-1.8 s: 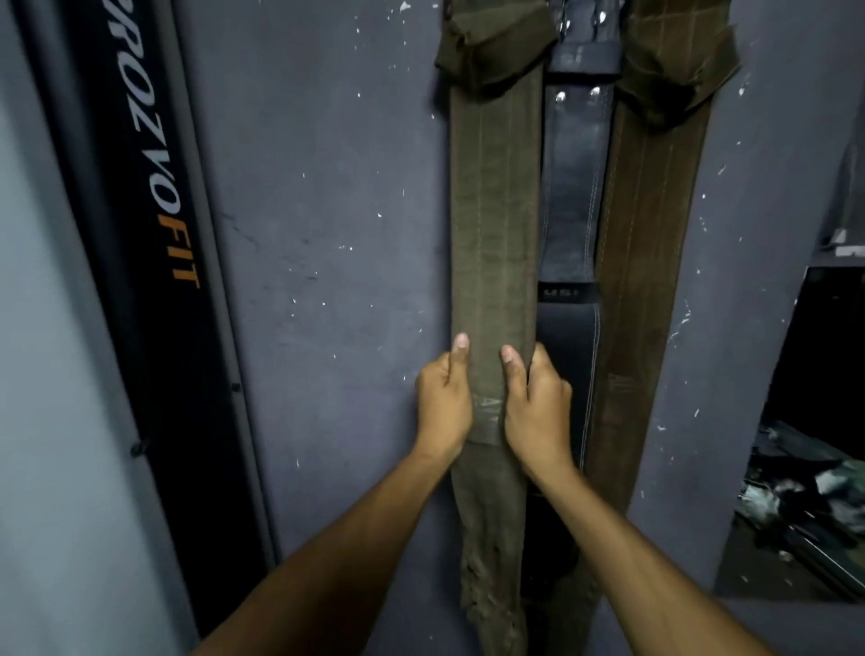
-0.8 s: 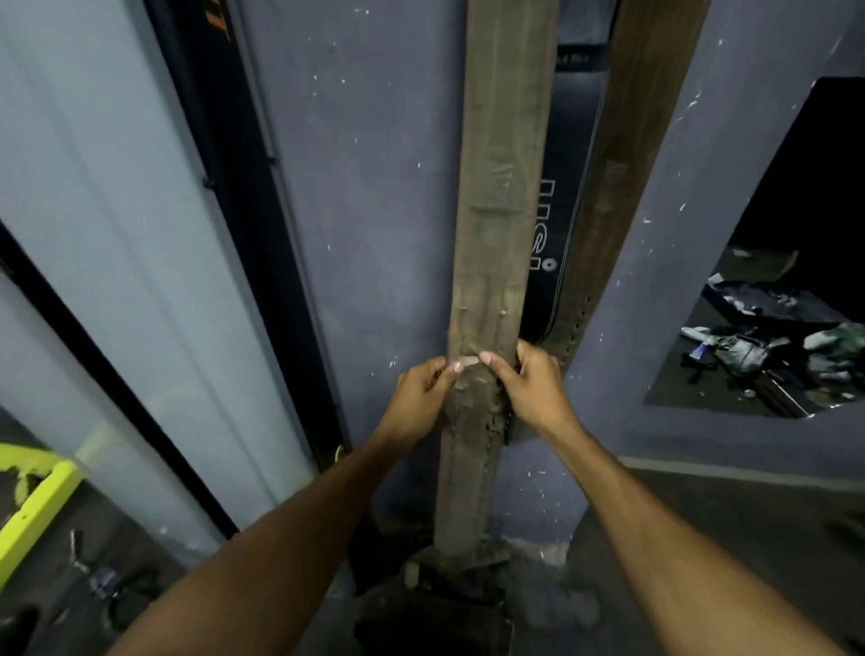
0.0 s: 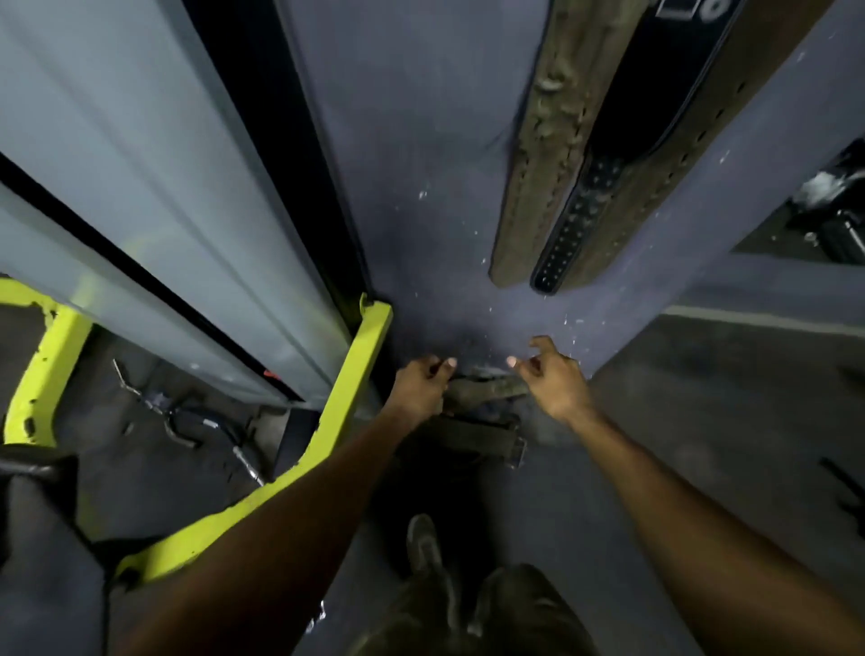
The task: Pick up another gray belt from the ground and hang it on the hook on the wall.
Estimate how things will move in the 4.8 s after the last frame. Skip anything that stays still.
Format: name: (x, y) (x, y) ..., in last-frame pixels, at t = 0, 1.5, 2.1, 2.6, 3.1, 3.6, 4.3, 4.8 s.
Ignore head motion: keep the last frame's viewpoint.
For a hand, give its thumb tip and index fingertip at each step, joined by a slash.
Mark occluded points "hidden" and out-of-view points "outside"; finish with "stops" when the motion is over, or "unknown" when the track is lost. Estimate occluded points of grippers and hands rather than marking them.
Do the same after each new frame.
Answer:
olive-gray canvas belt: (466, 437) (493, 444) (518, 416) (666, 452) outside outside hidden hidden
left hand: (451, 363)/(447, 381) (508, 422)/(503, 425) (518, 361)/(518, 369) (620, 134)/(629, 139) unknown
right hand: (509, 357)/(528, 347) (535, 435)/(523, 441) (541, 377)/(539, 372) (709, 205)/(684, 178) unknown

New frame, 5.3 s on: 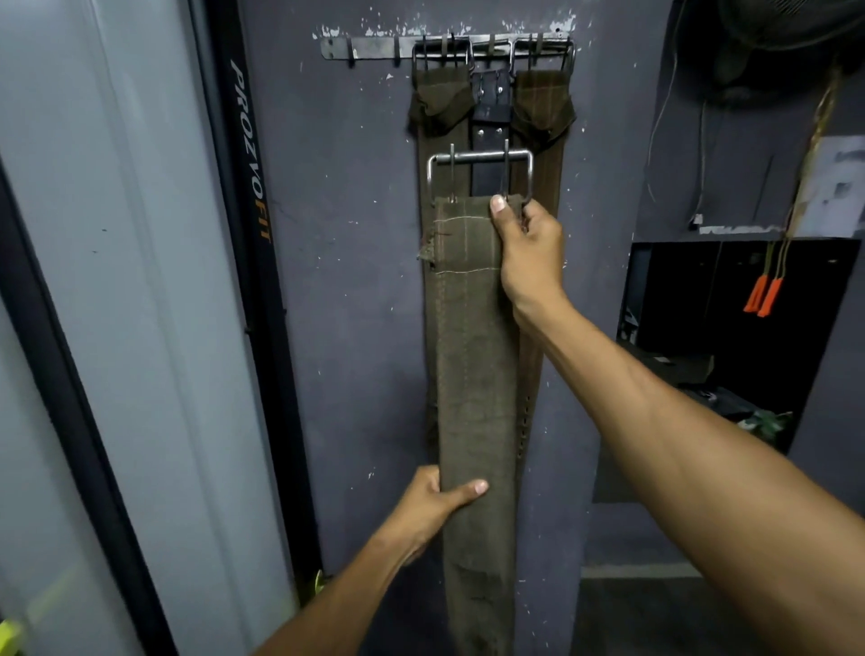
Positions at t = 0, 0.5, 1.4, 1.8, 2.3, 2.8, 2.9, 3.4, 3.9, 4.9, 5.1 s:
olive-gray canvas belt: (478, 446) (471, 489) (430, 436) (431, 400) (418, 306) (420, 239) (420, 234) (426, 255) (429, 298) (421, 313) (416, 318)
left hand: (486, 487)/(484, 479) (445, 273)/(455, 297) (383, 203)/(401, 228) (404, 187)/(419, 211) (399, 93)/(395, 136) (380, 37)/(374, 57) (382, 46)/(373, 61) (390, 150)/(401, 159) (396, 236)/(412, 251) (402, 415)/(413, 423) (407, 448)/(412, 445)
right hand: (499, 199)/(491, 217) (482, 281)/(482, 287) (424, 440)/(424, 419) (451, 209)/(473, 176) (434, 117)/(455, 78) (412, 47)/(427, 23) (407, 51)/(424, 28) (407, 156)/(422, 124) (411, 244)/(406, 240) (406, 405)/(404, 399) (409, 441)/(406, 434)

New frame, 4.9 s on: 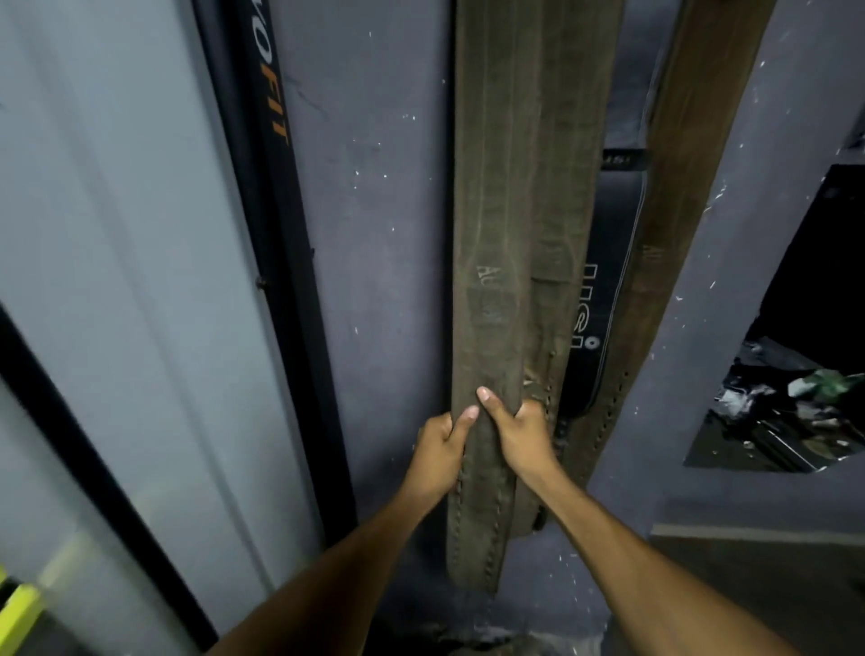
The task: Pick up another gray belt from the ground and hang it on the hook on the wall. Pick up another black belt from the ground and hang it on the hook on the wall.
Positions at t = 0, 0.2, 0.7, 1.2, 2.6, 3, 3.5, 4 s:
olive-gray canvas belt: (492, 257) (546, 291) (580, 428) (699, 383) stops
left hand: (477, 407)/(487, 412) (487, 454)/(488, 444) (467, 532)/(448, 522) outside outside outside outside/(557, 632) (584, 528)/(594, 537)
right hand: (482, 392)/(478, 382) (487, 443)/(483, 433) (494, 542)/(512, 527) outside outside outside (573, 585)/(567, 593) (610, 541)/(616, 502)

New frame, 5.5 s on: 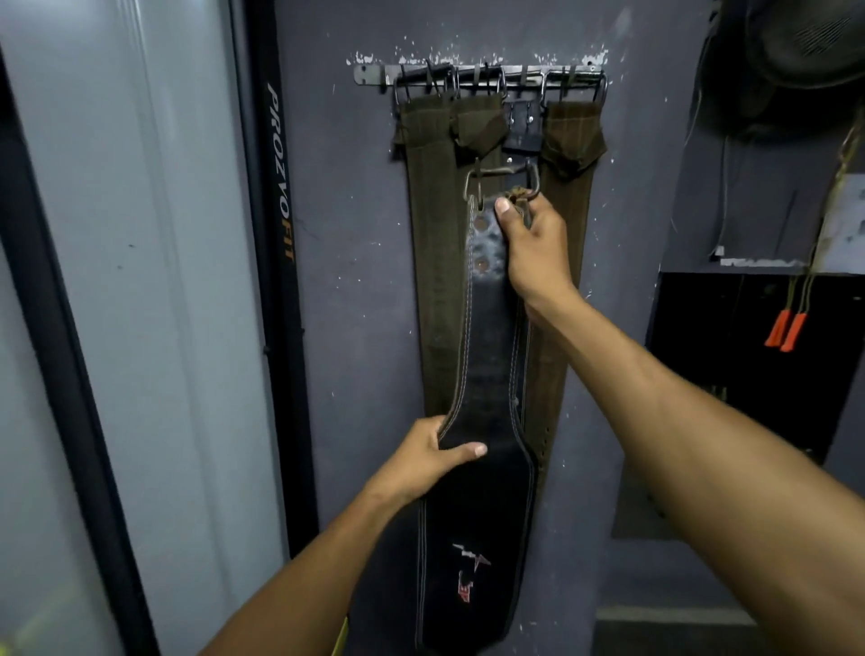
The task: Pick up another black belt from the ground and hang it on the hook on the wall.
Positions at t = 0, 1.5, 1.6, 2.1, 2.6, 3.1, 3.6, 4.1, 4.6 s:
black leather belt with red logo: (476, 507) (481, 594) (471, 578) (496, 531) (491, 433) (414, 305) (369, 285) (378, 305) (391, 333)
left hand: (486, 446)/(484, 428) (458, 224)/(473, 249) (447, 216)/(464, 238) (479, 243)/(496, 257) (464, 208)/(464, 237) (379, 95)/(384, 112) (360, 94)/(356, 80) (376, 182)/(372, 214) (373, 258)/(379, 262)
right hand: (499, 204)/(491, 204) (478, 514)/(473, 491) (478, 554)/(477, 530) (524, 317)/(521, 301) (488, 229)/(506, 198) (401, 99)/(423, 64) (375, 103)/(390, 77) (389, 191)/(388, 210) (400, 259)/(396, 267)

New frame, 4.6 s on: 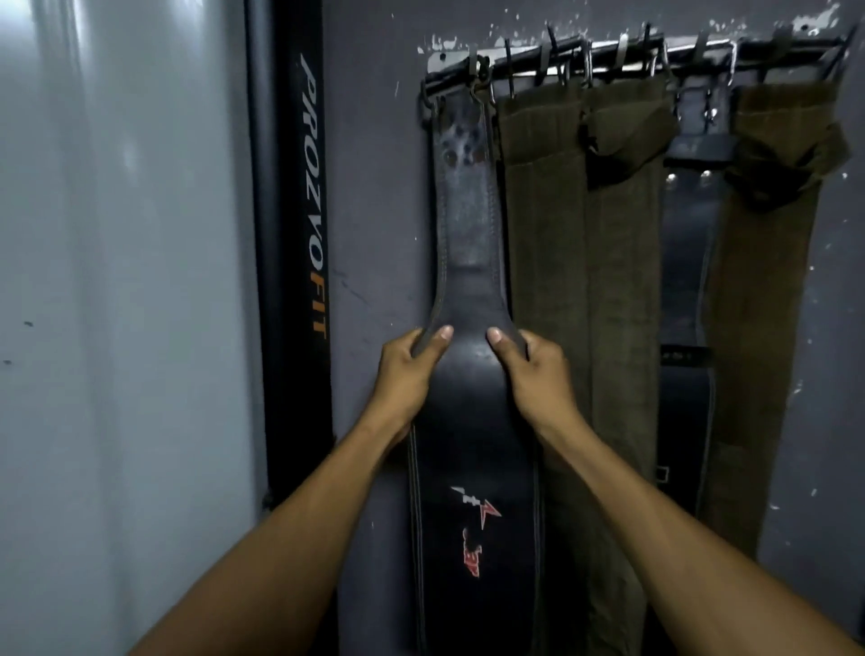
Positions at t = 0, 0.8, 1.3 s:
black leather belt with red logo: (476, 453) (488, 490) (504, 520)
left hand: (449, 329)/(457, 334) outside/(474, 639) outside
right hand: (491, 330)/(482, 343) outside/(514, 618) outside

